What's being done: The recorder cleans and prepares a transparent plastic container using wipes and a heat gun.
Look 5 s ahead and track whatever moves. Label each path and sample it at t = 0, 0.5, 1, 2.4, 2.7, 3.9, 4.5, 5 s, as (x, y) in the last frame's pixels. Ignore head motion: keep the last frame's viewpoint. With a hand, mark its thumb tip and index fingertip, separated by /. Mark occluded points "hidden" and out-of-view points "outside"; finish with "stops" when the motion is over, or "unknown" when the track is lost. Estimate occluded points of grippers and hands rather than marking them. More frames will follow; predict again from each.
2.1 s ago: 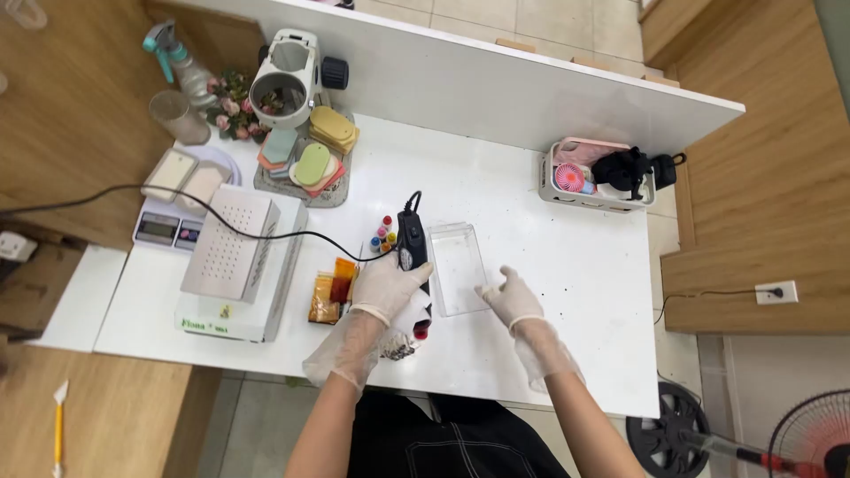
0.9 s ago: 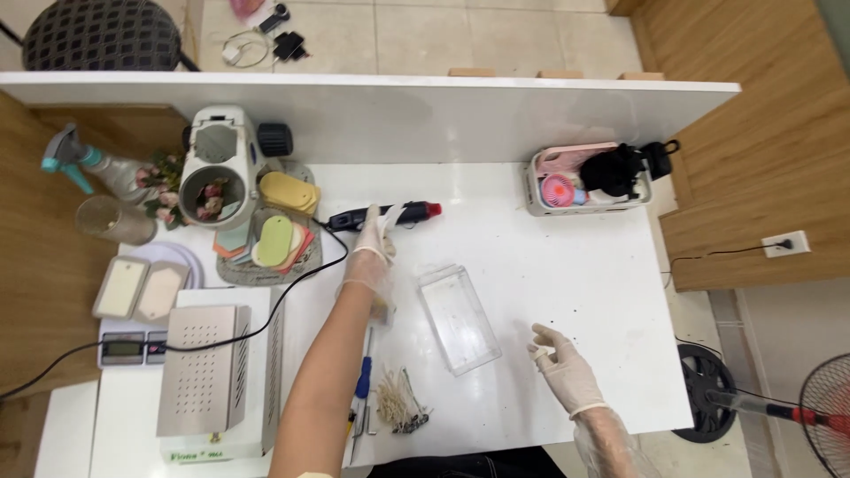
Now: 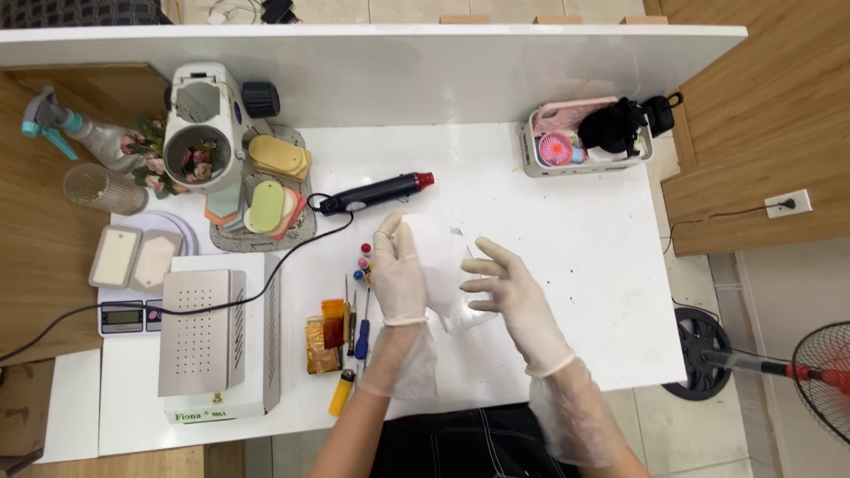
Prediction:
clear rectangular plastic container: (462, 280) (462, 280) (444, 268) (451, 273) (450, 270) (477, 285) stops
white wipe: (436, 263) (490, 283) (438, 261) (458, 292) (448, 251) (499, 273) (500, 267) (494, 262)
left hand: (409, 224)/(413, 218) (457, 295)/(420, 271) (442, 308)/(417, 283) (452, 306)/(421, 267) (460, 307)/(423, 269) (470, 308)/(444, 262) (478, 310)/(444, 267) (469, 302)/(438, 275)
right hand: (489, 278)/(480, 245) (504, 277)/(498, 273) (449, 284)/(428, 263) (452, 320)/(434, 309) (431, 274)/(435, 243) (462, 295)/(489, 266) (470, 284)/(499, 258) (458, 282)/(482, 258)

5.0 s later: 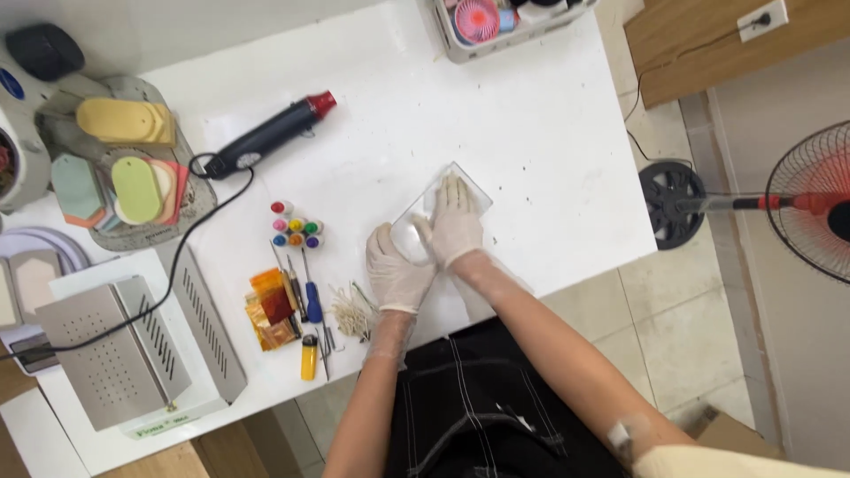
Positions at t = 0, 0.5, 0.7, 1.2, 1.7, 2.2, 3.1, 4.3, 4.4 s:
clear rectangular plastic container: (440, 215) (425, 206) (430, 209) (438, 209) (439, 215) (432, 213) (431, 209) stops
white wipe: (449, 190) (442, 189) (450, 193) (445, 214) (439, 212) (448, 192) (442, 188) (401, 221) (401, 220)
left hand: (427, 246)/(385, 224) (409, 244)/(375, 230) (413, 248)/(381, 229) (412, 242)/(390, 222) (413, 246)/(393, 233) (435, 251)/(381, 229) (434, 249)/(377, 218) (411, 244)/(380, 205) (408, 242)/(378, 205)
right hand: (410, 224)/(435, 187) (390, 212)/(428, 171) (400, 213)/(423, 207) (414, 235)/(432, 220) (406, 228)/(439, 208) (415, 223)/(423, 192) (418, 211)/(439, 178) (400, 253)/(384, 229) (396, 249)/(383, 225)

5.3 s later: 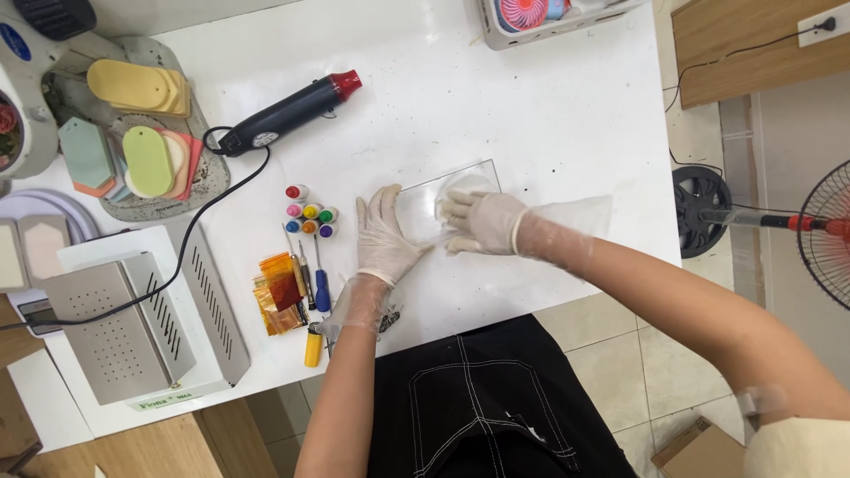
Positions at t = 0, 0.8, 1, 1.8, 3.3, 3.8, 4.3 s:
black heat gun with red nozzle: (290, 113) (290, 113) (290, 113) (290, 113) (267, 80) (367, 171) (368, 200)
clear rectangular plastic container: (448, 202) (460, 210) (457, 205) (431, 237) stops
white wipe: (464, 194) (458, 218) (472, 182) (482, 241) hidden (396, 433) (406, 383)
left hand: (440, 244)/(397, 185) (424, 228)/(406, 189) (431, 236)/(397, 197) (472, 298)/(411, 211) unknown
right hand: (447, 254)/(449, 227) (413, 233)/(443, 242) (424, 211)/(459, 180) (501, 228)/(475, 217) (243, 115)/(197, 84) (308, 140)/(294, 128) (336, 217)/(312, 171)

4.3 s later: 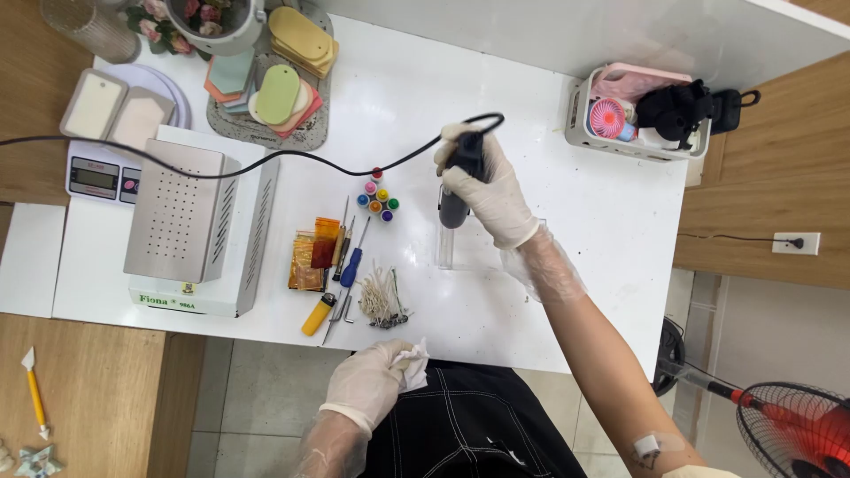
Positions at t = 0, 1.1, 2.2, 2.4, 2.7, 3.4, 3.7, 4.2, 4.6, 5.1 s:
black heat gun with red nozzle: (462, 181) (458, 191) (468, 184) (468, 194) (471, 196) (478, 199) (478, 195) (470, 217) stops
right hand: (447, 175)/(447, 135) (428, 184)/(442, 179) (438, 175)/(452, 167) (437, 183)/(449, 175) (440, 185)/(453, 177) (447, 190)/(458, 179) (446, 187)/(457, 177) (440, 215)/(452, 202) (439, 223)/(452, 212) (440, 216)/(450, 203)

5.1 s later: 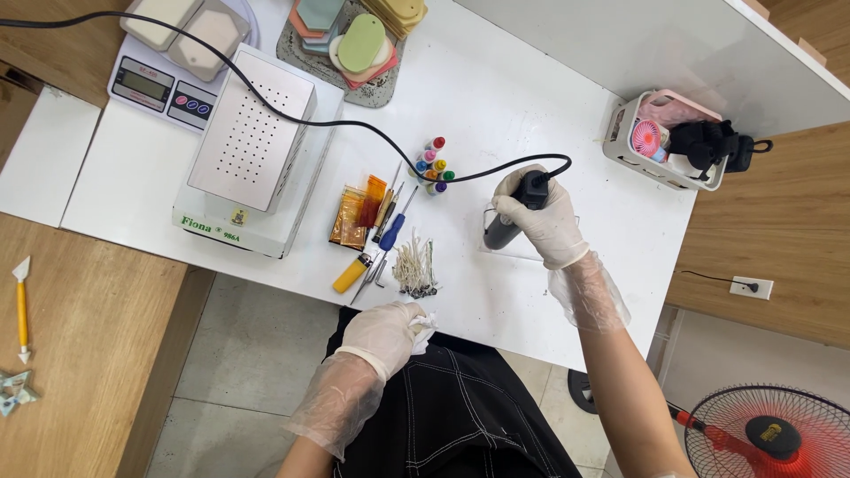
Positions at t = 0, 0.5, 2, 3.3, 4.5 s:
black heat gun with red nozzle: (514, 212) (517, 183) (518, 137) (478, 104) (478, 104)
white wipe: (422, 331) (423, 332) (428, 332) (453, 222) (482, 195)
left hand: (412, 330)/(421, 318) (414, 330)/(423, 318) (421, 329)/(424, 322) (453, 229)/(450, 213) (476, 231)/(493, 190)
right hand: (496, 200)/(509, 190) (509, 179)/(515, 162) (540, 99)/(514, 90) (499, 228)/(506, 216) (484, 242)/(482, 230)

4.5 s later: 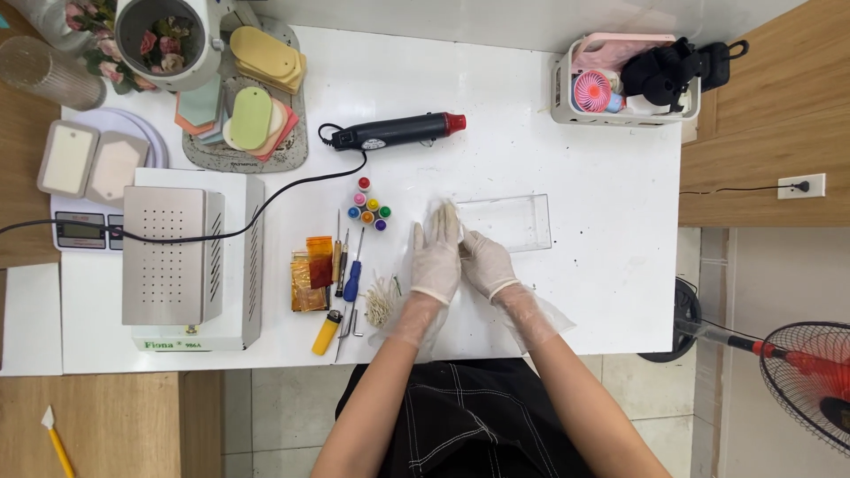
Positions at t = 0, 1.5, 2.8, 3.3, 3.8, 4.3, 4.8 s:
black heat gun with red nozzle: (398, 131) (398, 131) (398, 131) (398, 131) (406, 137) (454, 114) (533, 168)
clear rectangular plastic container: (498, 224) (495, 226) (492, 221) (486, 244) (486, 244) (486, 244) (498, 237)
white wipe: (440, 212) (436, 221) (437, 271) (426, 338) (412, 372) (426, 369) (454, 252)
left hand: (446, 249)/(448, 204) (450, 256)/(446, 218) (413, 285)/(422, 264) (409, 311)/(418, 321) (393, 339)/(405, 348) (419, 325)/(421, 326) (470, 239)/(440, 233)
right hand: (461, 254)/(455, 242) (458, 250)/(449, 233) (471, 260)/(467, 223) (454, 205)/(454, 166) (383, 142)/(351, 122) (427, 87)/(404, 87) (523, 160)/(522, 113)

